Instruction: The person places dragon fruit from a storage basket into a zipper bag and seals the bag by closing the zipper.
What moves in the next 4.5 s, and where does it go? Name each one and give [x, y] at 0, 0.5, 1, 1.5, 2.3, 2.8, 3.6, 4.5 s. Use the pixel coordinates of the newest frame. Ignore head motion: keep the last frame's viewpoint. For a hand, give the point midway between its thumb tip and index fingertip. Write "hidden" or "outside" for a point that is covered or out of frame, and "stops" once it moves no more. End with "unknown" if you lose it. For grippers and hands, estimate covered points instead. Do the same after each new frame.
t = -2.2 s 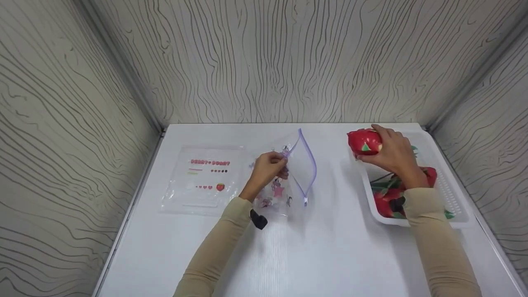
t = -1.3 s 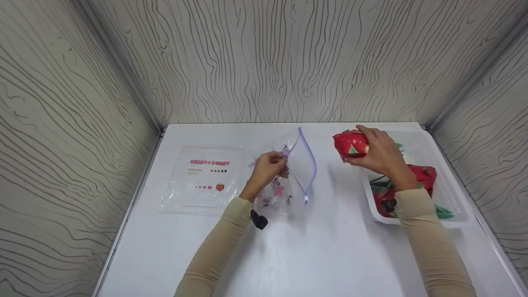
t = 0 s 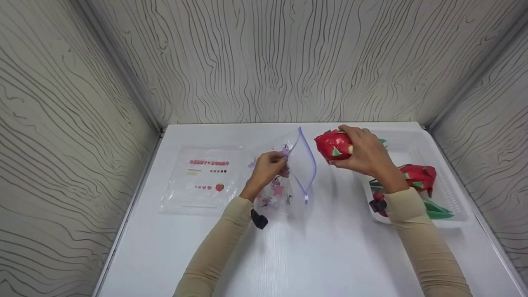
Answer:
cartoon-print bag with purple zipper: [285, 177] [285, 178] [285, 178] [285, 177] [283, 179] [281, 180] [278, 183] [278, 187]
red dragon fruit with green leaves: [337, 145] [328, 148] [319, 152] [315, 159] [311, 166] [309, 170] [307, 173] [304, 179]
left hand: [294, 166] [296, 166] [296, 165] [297, 166] [299, 166] [300, 165] [302, 166] [304, 171]
right hand: [343, 153] [333, 155] [325, 159] [321, 166] [315, 175] [313, 177] [309, 180] [309, 186]

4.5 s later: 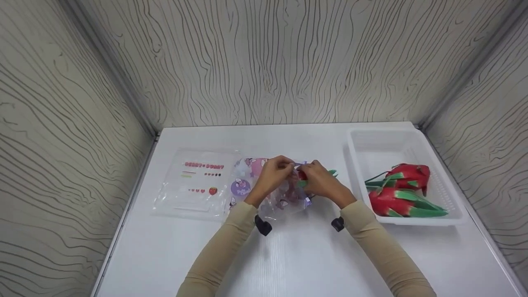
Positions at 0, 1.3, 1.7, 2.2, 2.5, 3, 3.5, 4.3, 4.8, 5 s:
cartoon-print bag with purple zipper: [274, 189] [273, 190] [273, 190] [273, 190] [274, 191] [274, 190] [274, 189] [272, 175] [277, 169] [280, 167]
red dragon fruit with green leaves: [300, 181] [295, 188] [296, 188] [297, 189] [297, 189] [295, 189] [293, 187] [290, 176] [285, 167] [284, 163]
right hand: [305, 187] [306, 191] [314, 189] [323, 194] [324, 196] [323, 198] [320, 194] [315, 184] [314, 177] [313, 176]

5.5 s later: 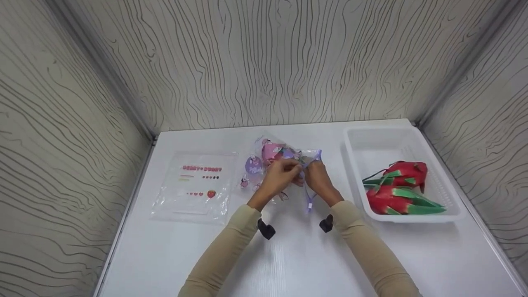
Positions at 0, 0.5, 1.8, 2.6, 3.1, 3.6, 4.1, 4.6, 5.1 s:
red dragon fruit with green leaves: [282, 162] [285, 161] [287, 165] [291, 172] stops
left hand: [310, 174] [311, 174] [309, 169] [303, 168] stops
right hand: [310, 171] [312, 174] [309, 174] [313, 179] [327, 174] [349, 166] [373, 161] [391, 158] [406, 160]

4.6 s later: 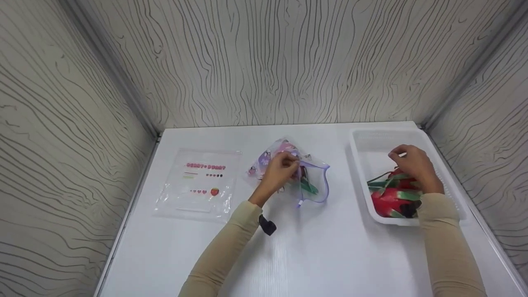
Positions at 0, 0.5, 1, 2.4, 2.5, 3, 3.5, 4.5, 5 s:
red dragon fruit with green leaves: [406, 179] [406, 179] [408, 178] [405, 175] [405, 173] [406, 169] [405, 165] [404, 152] [406, 147]
left hand: [305, 169] [305, 170] [304, 170] [304, 167] [304, 167] [303, 166] [302, 163] [300, 161] [300, 158]
right hand: [396, 161] [412, 163] [420, 168] [417, 175] [417, 174] [419, 167] [416, 161] [418, 148] [421, 144]

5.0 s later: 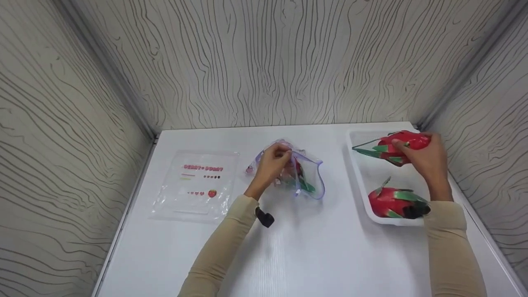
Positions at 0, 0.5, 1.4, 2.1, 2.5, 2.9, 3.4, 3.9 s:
red dragon fruit with green leaves: [402, 147] [391, 147] [376, 149] [366, 154] [358, 158] [351, 162] [343, 163] [332, 163]
right hand: [417, 145] [405, 145] [393, 146] [381, 152] [372, 156] [365, 160] [355, 161] [344, 164]

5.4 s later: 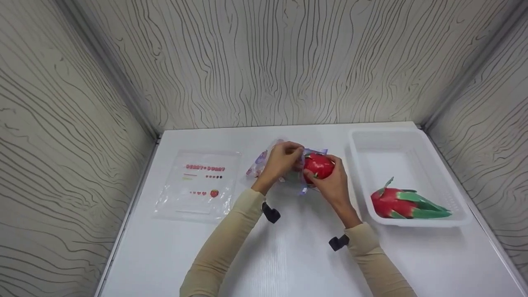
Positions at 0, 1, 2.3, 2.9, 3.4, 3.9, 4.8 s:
red dragon fruit with green leaves: [318, 167] [314, 170] [307, 169] [299, 175] [294, 179] [290, 179] [291, 186]
left hand: [310, 157] [311, 158] [310, 157] [311, 158] [311, 160] [309, 160] [315, 174]
right hand: [323, 170] [321, 176] [322, 169] [312, 175] [311, 180] [312, 183] [339, 169]

